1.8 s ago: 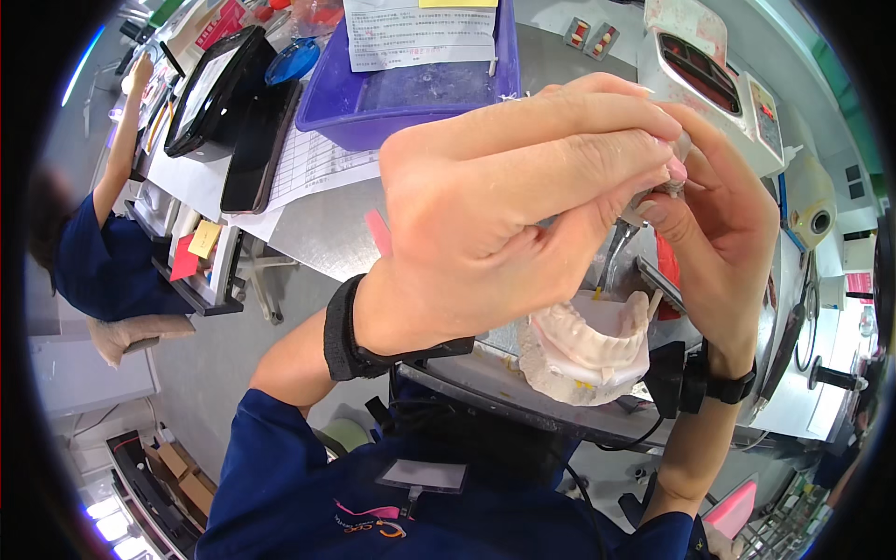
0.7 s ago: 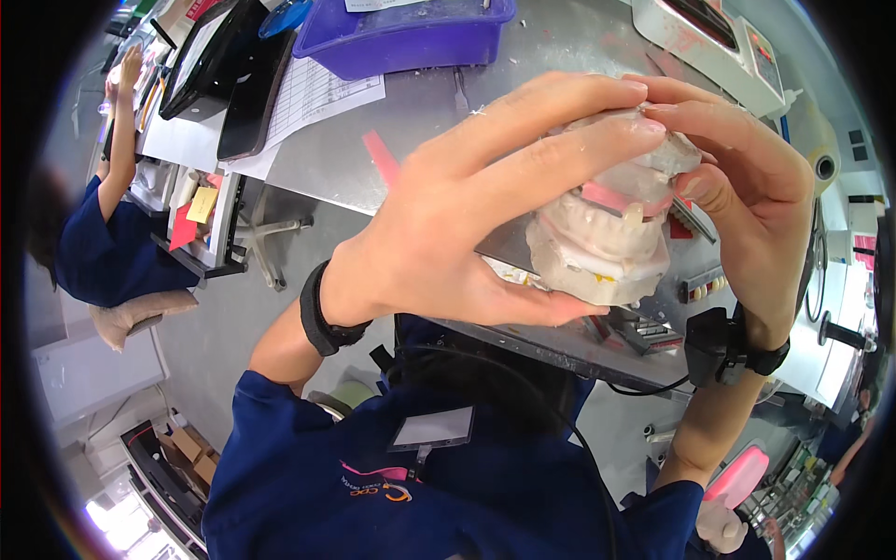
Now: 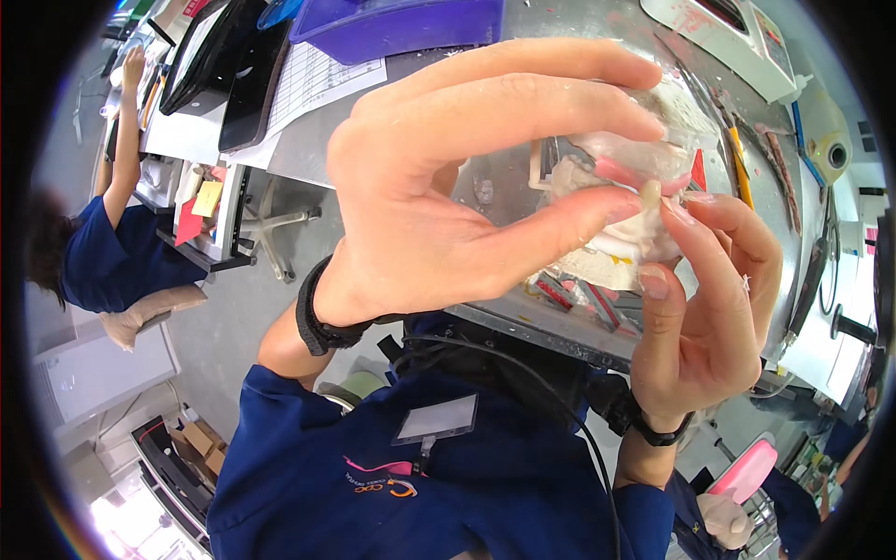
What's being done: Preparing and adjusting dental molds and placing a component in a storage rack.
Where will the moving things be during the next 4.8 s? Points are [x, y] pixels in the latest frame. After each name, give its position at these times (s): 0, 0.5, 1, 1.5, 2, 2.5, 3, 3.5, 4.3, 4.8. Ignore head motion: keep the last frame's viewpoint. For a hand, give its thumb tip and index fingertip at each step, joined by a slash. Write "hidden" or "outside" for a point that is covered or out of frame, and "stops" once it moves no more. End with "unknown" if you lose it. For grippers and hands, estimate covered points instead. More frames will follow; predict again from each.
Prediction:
plaster dental molds on a hinged articulator: [630, 185] [624, 179] [611, 169] [611, 169] [611, 169] [611, 169] [630, 181] stops
single ivory denture tooth: [650, 195] [653, 194] [673, 201] [673, 201] [673, 201] [673, 201] [613, 177] [627, 183] [642, 199] [648, 203]
left hand: [619, 189]/[647, 135] [599, 174]/[621, 112] [395, 100]/[425, 55] [330, 60]/[371, 160] [488, 170]/[478, 133] [608, 250]/[625, 24] [595, 202]/[626, 59] [588, 207]/[597, 66] [603, 300]/[629, 67] [581, 326]/[629, 58]
right hand: [642, 265]/[668, 211] [643, 267]/[666, 211] [744, 301]/[757, 264] [784, 325]/[796, 292] [775, 293]/[783, 271] [789, 336]/[795, 320] [774, 332]/[778, 317] [758, 322]/[762, 306] [686, 220]/[696, 207] [759, 240]/[747, 200]

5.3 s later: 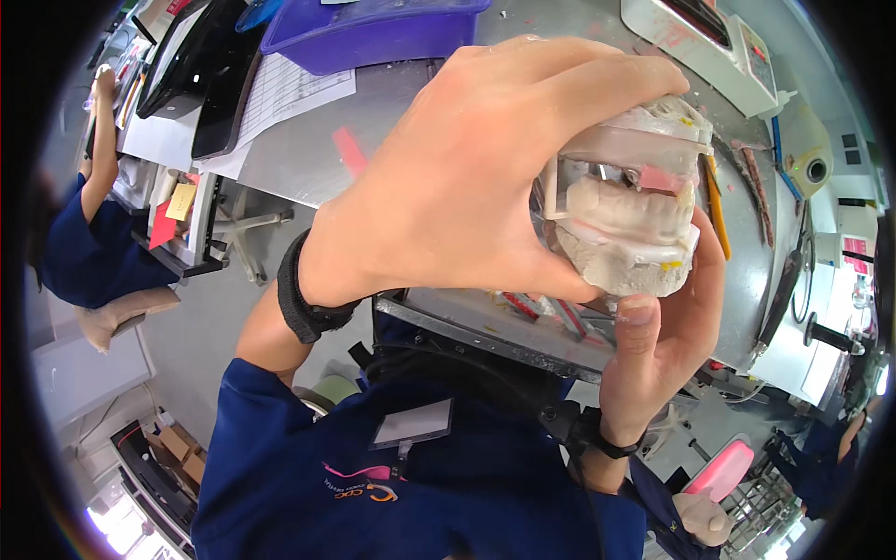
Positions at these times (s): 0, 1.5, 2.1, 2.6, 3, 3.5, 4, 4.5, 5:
plaster dental molds on a hinged articulator: [630, 193] [643, 205] [644, 203] [642, 203] [635, 205] [601, 210] [601, 206] [609, 193] [609, 193]
gray strip of denture teeth: [689, 286] [689, 286] [689, 286] [689, 286] [689, 286] [689, 286] [689, 286] [689, 286] [656, 320]
single ivory denture tooth: hidden hidden hidden hidden hidden [633, 231] [617, 230] [717, 426] [661, 539]
left hand: [619, 253]/[695, 86] [604, 299]/[648, 105] [603, 290]/[670, 114] [603, 277]/[667, 113] [589, 276]/[657, 101] [527, 266]/[630, 115] [523, 268]/[608, 93] [621, 414]/[689, 374] [650, 322]/[667, 306]
right hand: [643, 303]/[684, 194] [698, 241]/[681, 170] [682, 410]/[733, 256] [654, 388]/[709, 231] [692, 360]/[722, 249] [611, 249]/[661, 233] [609, 233]/[649, 225] [699, 422]/[709, 422] [659, 536]/[661, 537]

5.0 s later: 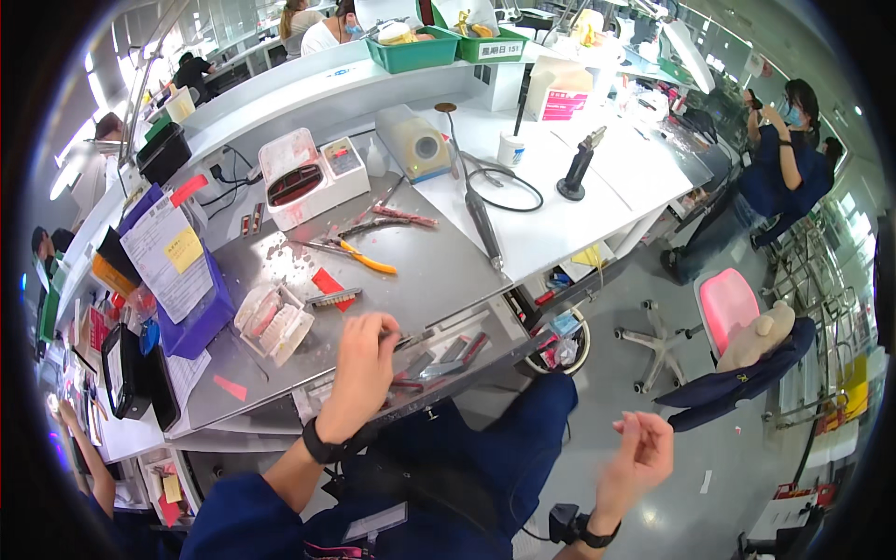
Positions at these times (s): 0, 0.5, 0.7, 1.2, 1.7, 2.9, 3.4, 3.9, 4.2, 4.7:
gray strip of denture teeth: [391, 336] [443, 419] [419, 398] [377, 394] [727, 376] [857, 384] [849, 325] [846, 272] [834, 248] [810, 200]
single ivory denture tooth: [627, 416] [687, 280] [697, 246] [741, 225] hidden hidden hidden hidden hidden hidden
left hand: [394, 341]/[392, 325] [430, 416]/[435, 412] [404, 393]/[408, 389] [360, 392]/[365, 385] [730, 371]/[725, 363] [859, 377]/[857, 379] [851, 324]/[848, 322] [846, 268]/[844, 267] [835, 245]/[833, 245] [810, 199]/[809, 199]
right hand: [631, 416]/[635, 414] [690, 281]/[690, 281] [702, 247]/[700, 244] [750, 223]/[745, 219] [816, 413]/[812, 410] unknown

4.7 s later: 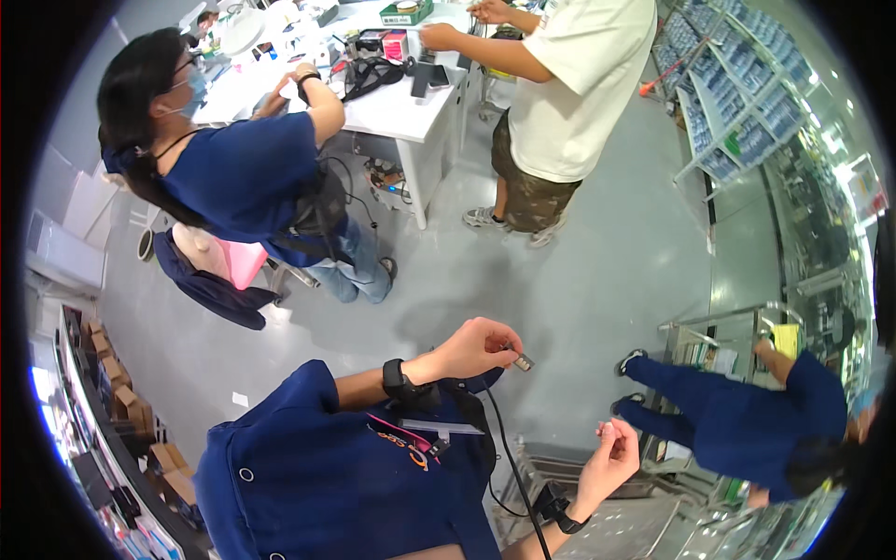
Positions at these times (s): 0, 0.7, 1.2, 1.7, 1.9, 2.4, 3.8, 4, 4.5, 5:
gray strip of denture teeth: [519, 358] [708, 186] [693, 93] [682, 48] [672, 38] [642, 9] outside outside outside [692, 5]
left hand: [516, 354]/[520, 353] [704, 183]/[705, 184] [692, 93]/[693, 92] [680, 45]/[681, 47] [669, 35]/[670, 38] [641, 7]/[639, 7] outside outside outside [688, 6]/[688, 4]
right hand: [613, 426]/[612, 424] [736, 231]/[736, 230] [697, 97]/[697, 95] [682, 49]/[683, 48] [674, 38]/[673, 38] [655, 14]/[653, 13] outside outside outside [692, 5]/[693, 5]

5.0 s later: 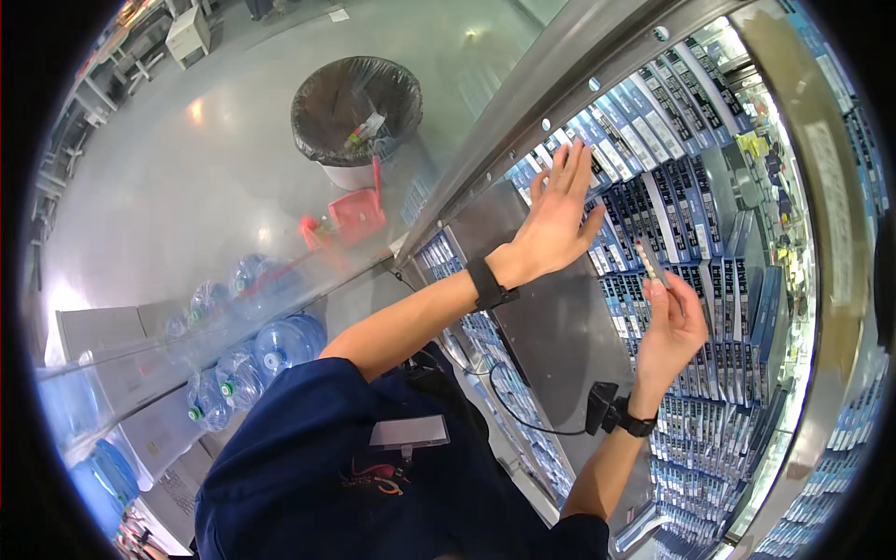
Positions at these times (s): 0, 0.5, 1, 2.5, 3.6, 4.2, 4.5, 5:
gray strip of denture teeth: [651, 263] [617, 202] [741, 198] [738, 104] outside outside outside outside
right hand: [659, 286]/[666, 272] [625, 217]/[632, 214] [726, 186]/[733, 187] [754, 123]/[753, 113] outside [441, 552]/[451, 547] outside outside

